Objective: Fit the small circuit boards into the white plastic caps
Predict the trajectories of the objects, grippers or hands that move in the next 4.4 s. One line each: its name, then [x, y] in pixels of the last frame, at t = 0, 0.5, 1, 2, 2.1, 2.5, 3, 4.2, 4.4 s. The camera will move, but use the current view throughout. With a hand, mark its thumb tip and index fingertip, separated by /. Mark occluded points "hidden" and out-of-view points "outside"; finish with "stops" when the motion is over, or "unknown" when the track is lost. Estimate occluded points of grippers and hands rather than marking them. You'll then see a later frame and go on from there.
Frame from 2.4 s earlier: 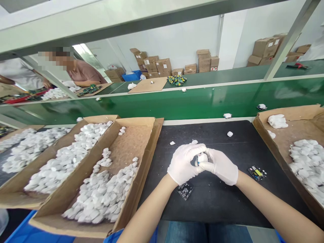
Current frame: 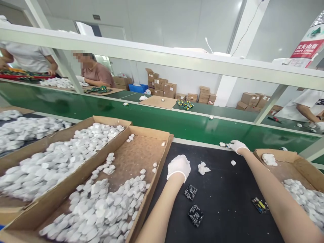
small circuit board with white cap: [229, 145] [244, 146] [266, 147] stops
small circuit board with white cap: [222, 144] [226, 145] [259, 146] stops
small black circuit board with yellow part: [191, 192] [191, 192] [191, 192] [192, 193] [192, 193] [193, 193] [208, 186] [217, 167] [221, 175]
white plastic cap: hidden hidden hidden [216, 174] [215, 175] [227, 168] [230, 176] [228, 166] [229, 170]
left hand: [188, 161]/[187, 163] [191, 163]/[191, 165] [194, 162]/[194, 160] [216, 179]/[213, 178] [215, 180]/[213, 178] [203, 201]/[205, 185] [215, 190]/[216, 181] [227, 173]/[217, 160] [225, 171]/[219, 167]
right hand: [230, 143]/[231, 143] [222, 145]/[228, 146] unknown

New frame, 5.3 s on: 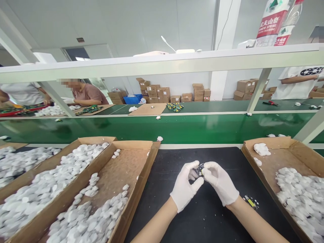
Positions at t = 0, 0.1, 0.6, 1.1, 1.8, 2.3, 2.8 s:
small black circuit board with yellow part: [199, 171] [198, 174] [199, 174] [203, 179] [201, 182] [201, 181] [202, 184]
white plastic cap: [205, 172] [203, 176] [205, 179] [207, 182] stops
left hand: [203, 178]/[198, 163] [204, 176]/[200, 165] [203, 179]/[202, 167] [204, 184]/[205, 171] [203, 186]/[203, 173] [203, 187]/[201, 174] [205, 189]/[205, 175]
right hand: [204, 172]/[206, 168] [201, 175]/[204, 168] [203, 175]/[200, 162] [205, 182]/[200, 163] [205, 180]/[197, 168] [207, 177]/[197, 167] [205, 179]/[196, 169]

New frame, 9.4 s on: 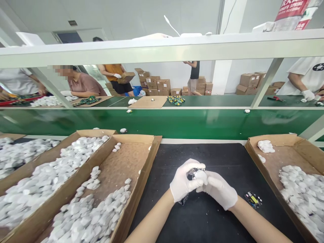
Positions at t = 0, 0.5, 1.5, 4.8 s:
small black circuit board with yellow part: [199, 175] [200, 179] [202, 183] [194, 180]
white plastic cap: [200, 176] [203, 179] [202, 187] [196, 183]
left hand: [206, 184]/[206, 170] [213, 192]/[210, 173] [208, 188]/[211, 181] unknown
right hand: [206, 179]/[204, 186] [207, 178]/[197, 185] [209, 181]/[203, 191] [200, 185]/[200, 183]

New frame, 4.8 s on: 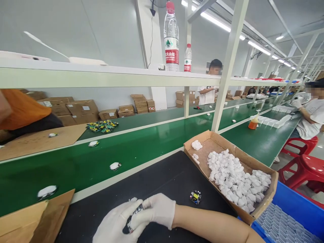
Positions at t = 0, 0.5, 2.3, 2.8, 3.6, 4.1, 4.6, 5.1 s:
small black circuit board with yellow part: [136, 217] [110, 223] [175, 139] stops
white plastic cap: [138, 220] [82, 236] [121, 170] stops
small bunch of white plastic caps: hidden hidden hidden hidden hidden [203, 152] [161, 177] [148, 183]
right hand: [130, 224]/[134, 219] [131, 207]/[127, 222] [152, 142]/[153, 138] unknown

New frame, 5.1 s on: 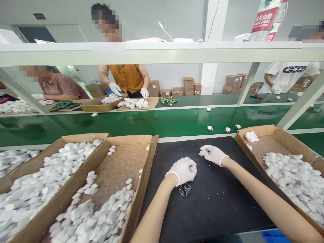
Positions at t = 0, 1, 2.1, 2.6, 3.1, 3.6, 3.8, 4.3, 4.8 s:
clump of white plastic caps: hidden [189, 159] [191, 163] [193, 162] [199, 162] [196, 161] [195, 161] hidden hidden
small bunch of white plastic caps: [202, 153] [202, 160] [205, 154] [203, 157] stops
right hand: [205, 156]/[200, 150] [205, 160]/[204, 157] [208, 159]/[208, 158] [208, 151]/[208, 151] [199, 164]/[202, 161] [203, 158]/[205, 157] [202, 160]/[204, 158] [204, 158]/[206, 156] [203, 156]/[203, 153]

